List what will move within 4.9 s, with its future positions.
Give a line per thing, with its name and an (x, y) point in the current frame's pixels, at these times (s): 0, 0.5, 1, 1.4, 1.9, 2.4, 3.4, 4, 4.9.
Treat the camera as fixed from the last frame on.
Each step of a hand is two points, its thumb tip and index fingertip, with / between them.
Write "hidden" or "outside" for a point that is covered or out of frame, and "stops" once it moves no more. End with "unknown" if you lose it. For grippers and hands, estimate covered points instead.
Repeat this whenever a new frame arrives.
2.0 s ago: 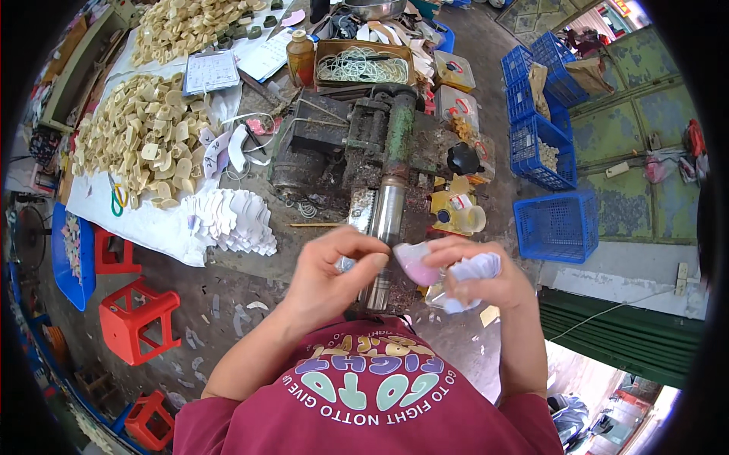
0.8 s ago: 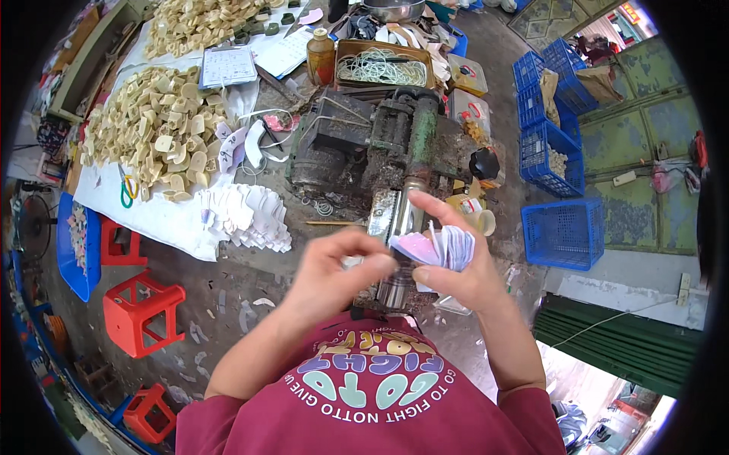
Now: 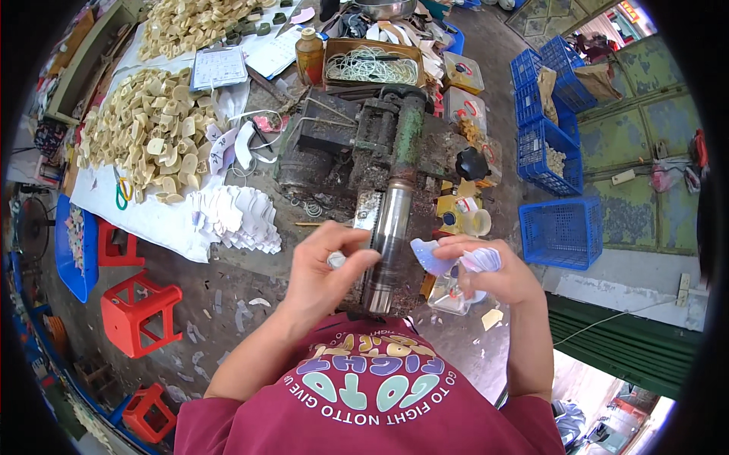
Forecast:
stack of curved white and lilac fabric pieces: (481, 263) (474, 250) (443, 239) (373, 274) (462, 287) (460, 253) (444, 240) (338, 240) (287, 211)
curved lilac fabric piece: (431, 257) (350, 247) (223, 212) hidden hidden hidden hidden hidden hidden
curved pink fabric piece: hidden hidden hidden (342, 267) (391, 273) (361, 247) (221, 204) hidden hidden
left hand: (372, 257)/(371, 247) (314, 238)/(310, 234) (239, 236)/(236, 229) (350, 282)/(352, 269) (380, 279)/(378, 266) (351, 253)/(348, 242) (210, 213)/(209, 196) (298, 236)/(335, 202) (285, 240)/(259, 180)
right hand: (457, 290)/(434, 260) (452, 267)/(432, 237) (404, 266)/(405, 212) (330, 308)/(331, 228) (444, 309)/(420, 281) (440, 262)/(426, 238) (453, 236)/(414, 188) (337, 250)/(341, 194) (299, 224)/(302, 228)

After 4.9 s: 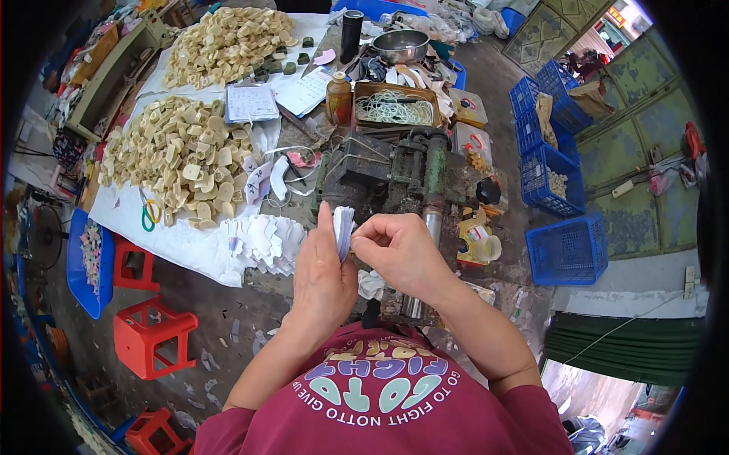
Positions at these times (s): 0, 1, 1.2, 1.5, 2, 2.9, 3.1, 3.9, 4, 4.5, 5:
stack of curved white and lilac fabric pieces: (343, 232) (338, 238) (344, 240) (341, 251) (335, 285) (341, 261) (385, 294) (400, 239) (415, 239) (452, 262) (430, 263)
left hand: (339, 258)/(320, 205) (328, 268)/(325, 213) (327, 266)/(334, 217) (349, 273)/(341, 224) (321, 255)/(340, 253) (326, 226)/(341, 213) (388, 246)/(404, 237) (379, 192)/(401, 188) (386, 194)/(410, 189) (406, 227)/(431, 217) (403, 246)/(408, 244)
right hand: (356, 242)/(356, 246) (349, 235)/(350, 244) (352, 237)/(354, 249) (357, 241)/(357, 251) (342, 271)/(348, 269) (384, 307)/(390, 272) (389, 286)/(396, 265) (468, 404)/(488, 394) (477, 379)/(513, 366) (407, 289)/(456, 213) (418, 282)/(418, 252)

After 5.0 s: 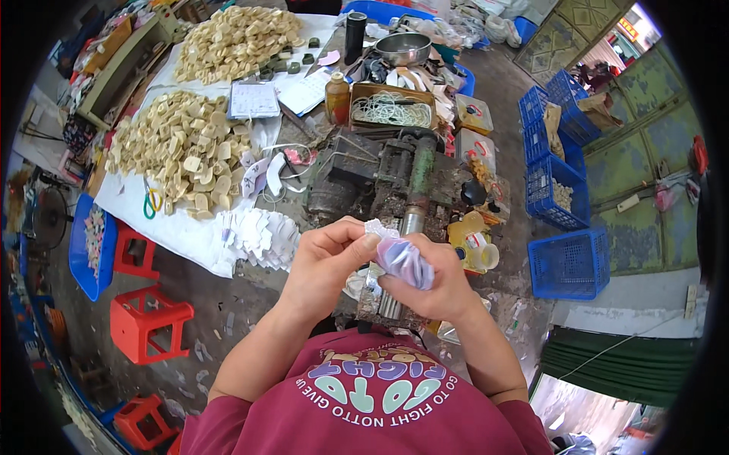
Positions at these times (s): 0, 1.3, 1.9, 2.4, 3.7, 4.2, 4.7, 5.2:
stack of curved white and lilac fabric pieces: (404, 262) (484, 264) (422, 269) (483, 276) (421, 276) (476, 259) (475, 255) (444, 261)
curved lilac fabric piece: (380, 232) (281, 215) hidden hidden hidden hidden hidden hidden
curved pink fabric piece: hidden hidden (391, 250) (441, 271) hidden hidden hidden hidden
curved pink and lilac fabric piece: hidden hidden hidden hidden hidden (441, 271) (333, 240) hidden
left hand: (374, 242)/(381, 240) (271, 219)/(269, 219) (391, 271)/(393, 271) (386, 273)/(387, 260) (405, 280)/(403, 277) (388, 277)/(390, 262) (302, 235)/(301, 233) (316, 252)/(311, 240)
right hand: (391, 280)/(392, 250) (475, 274)/(454, 251) (407, 292)/(405, 243) (470, 296)/(451, 270) (398, 300)/(400, 250) (448, 270)/(452, 243) (459, 249)/(454, 231) (415, 283)/(421, 230)

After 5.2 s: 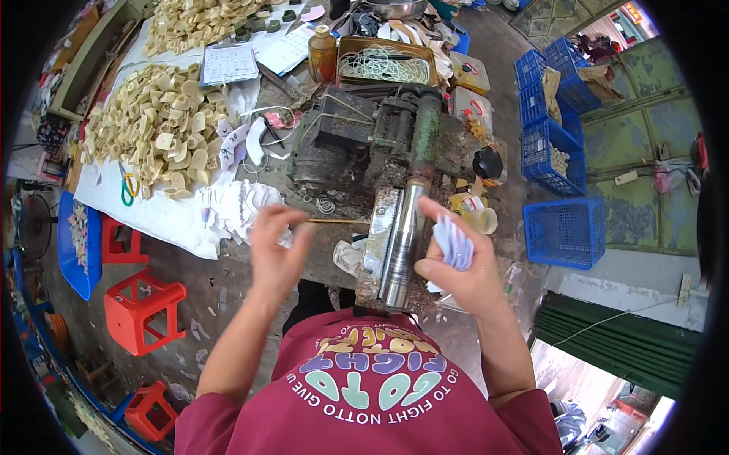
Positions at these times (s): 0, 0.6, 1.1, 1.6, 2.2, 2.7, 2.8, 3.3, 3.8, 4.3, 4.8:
stack of curved white and lilac fabric pieces: (453, 243) (489, 245) (458, 242) (476, 247) (431, 261) (504, 239) (479, 251) (469, 224) (460, 246) (443, 275) (475, 270)
curved lilac fabric piece: hidden (443, 271) (430, 257) (247, 196) hidden hidden hidden hidden hidden hidden hidden
curved lilac fabric piece: hidden hidden hidden hidden hidden (425, 266) (436, 259) (379, 247) (227, 211) hidden hidden
left hand: (304, 231)/(297, 218) (424, 267)/(421, 267) (377, 253)/(376, 235) (238, 203)/(235, 200) (424, 275)/(417, 269) (419, 263)/(416, 261) (425, 269)/(424, 261) (356, 238)/(354, 232) (240, 230)/(239, 222) (421, 265)/(427, 269) (442, 266)/(444, 271)
right hand: (421, 269)/(426, 207) (459, 257)/(460, 212) (442, 247)/(442, 223) (482, 229)/(459, 206) (395, 293)/(402, 218) (477, 246)/(481, 212) (455, 259)/(459, 220) (447, 230)/(449, 209) (439, 256)/(433, 209) (410, 305)/(403, 233) (446, 280)/(454, 241)

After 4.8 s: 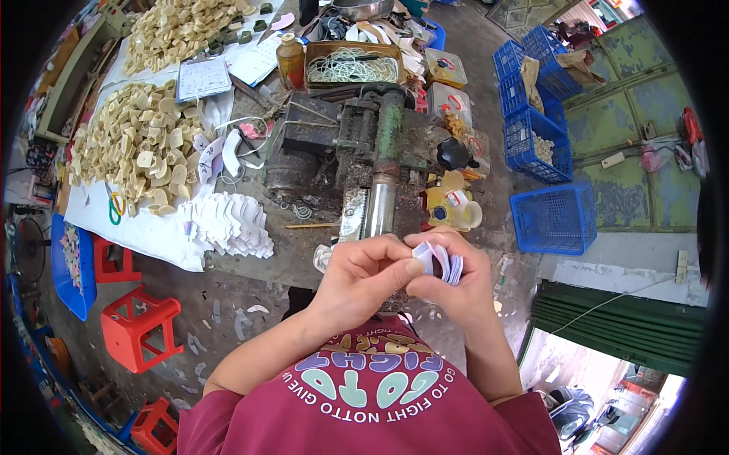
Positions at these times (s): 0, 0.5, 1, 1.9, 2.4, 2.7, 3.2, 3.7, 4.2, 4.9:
stack of curved white and lilac fabric pieces: (447, 264) (502, 248) (423, 236) (413, 260) (456, 243) (442, 232) (446, 241) (389, 260) (394, 265) (459, 238)
curved pink fabric piece: (424, 257) (380, 243) (403, 250) hidden hidden hidden hidden hidden hidden hidden
curved lilac fabric piece: hidden hidden hidden (388, 261) (424, 255) (357, 245) (210, 218) hidden hidden hidden
left hand: (410, 262)/(413, 266) (363, 234)/(364, 237) (348, 249)/(345, 234) (341, 261)/(344, 251) (338, 247)/(337, 233) (341, 245)/(338, 235) (215, 238)/(213, 234) (381, 258)/(381, 261) (384, 255)/(389, 261) (353, 256)/(350, 242)
right hand: (417, 276)/(422, 235) (494, 226)/(487, 223) (407, 244)/(409, 237) (382, 273)/(379, 233) (430, 251)/(429, 232) (418, 233)/(418, 214) (486, 194)/(414, 189) (350, 309)/(354, 218) (356, 319)/(362, 218) (431, 245)/(434, 218)

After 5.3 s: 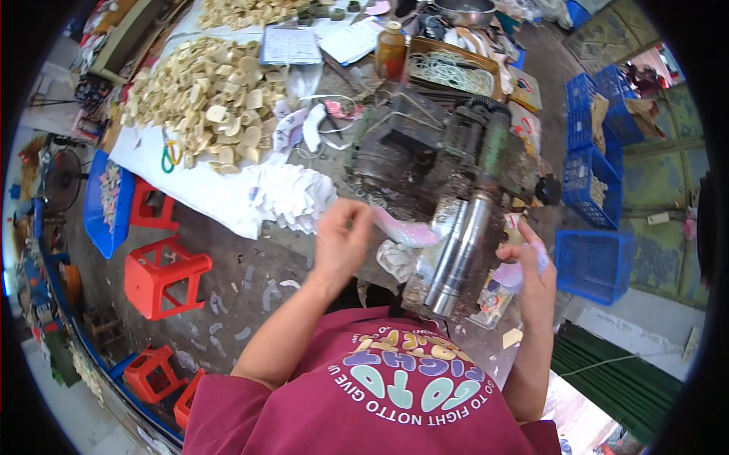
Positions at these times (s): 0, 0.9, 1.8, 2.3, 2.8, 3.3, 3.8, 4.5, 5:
stack of curved white and lilac fabric pieces: (524, 265) (441, 223) (400, 211) (392, 237) (381, 266) (359, 202) (489, 279) (495, 242) (525, 265)
left hand: (363, 212)/(363, 211) (439, 253)/(443, 203) (383, 246)/(384, 188) (389, 259)/(401, 223) (368, 228)/(385, 211) (342, 184)/(341, 148) (479, 276)/(511, 229) (482, 207)/(492, 188) (460, 260)/(464, 242)
right hand: (526, 244)/(518, 225) (479, 228)/(466, 174) (406, 234)/(405, 236) (398, 247)/(398, 252) (394, 258)/(394, 256) (450, 296)/(445, 303) (484, 294)/(470, 316) (497, 349)/(508, 349) (484, 274)/(499, 229)

